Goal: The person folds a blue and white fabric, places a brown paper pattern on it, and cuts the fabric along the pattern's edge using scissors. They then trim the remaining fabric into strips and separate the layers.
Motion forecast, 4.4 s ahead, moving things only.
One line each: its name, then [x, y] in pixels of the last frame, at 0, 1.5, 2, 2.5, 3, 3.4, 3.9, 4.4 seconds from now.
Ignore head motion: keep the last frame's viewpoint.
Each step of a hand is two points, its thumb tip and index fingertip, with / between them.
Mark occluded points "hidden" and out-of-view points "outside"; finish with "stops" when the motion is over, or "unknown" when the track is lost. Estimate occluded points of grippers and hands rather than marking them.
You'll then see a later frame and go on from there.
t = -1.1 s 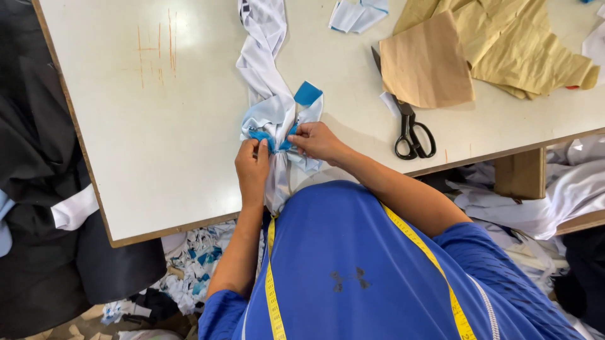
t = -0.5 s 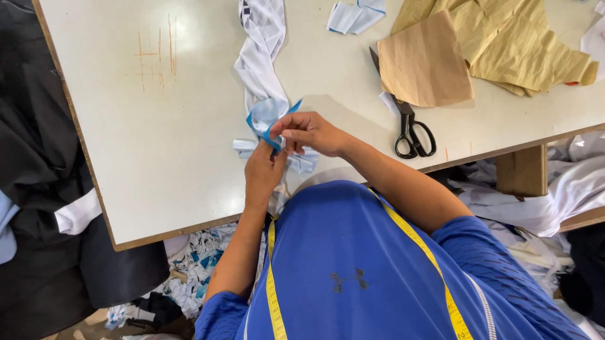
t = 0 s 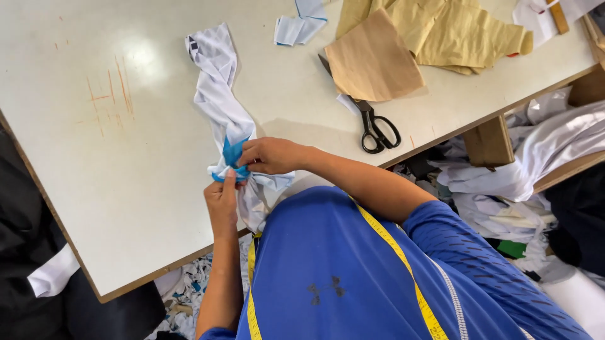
white fabric bundle: [233, 127] [233, 127] [233, 127] [233, 127] [233, 127] [233, 127] [255, 129] [376, 199]
blue fabric strip: [233, 162] [253, 167] [248, 165] [244, 180] [246, 171] [243, 176] [261, 176] [304, 209]
left hand: [229, 171]/[241, 185] [252, 178]/[244, 172] [243, 176]/[248, 182] [235, 183]/[237, 186] [182, 212]/[192, 227] [131, 253]/[146, 268] [264, 189]/[255, 188] [294, 228]/[289, 214]
right hand: [250, 167]/[238, 166] [251, 165]/[246, 168] [249, 170]/[247, 176] [249, 166]/[249, 174] [280, 144]/[278, 144] [317, 118]/[320, 124] [264, 183]/[259, 162] [338, 172]/[307, 135]

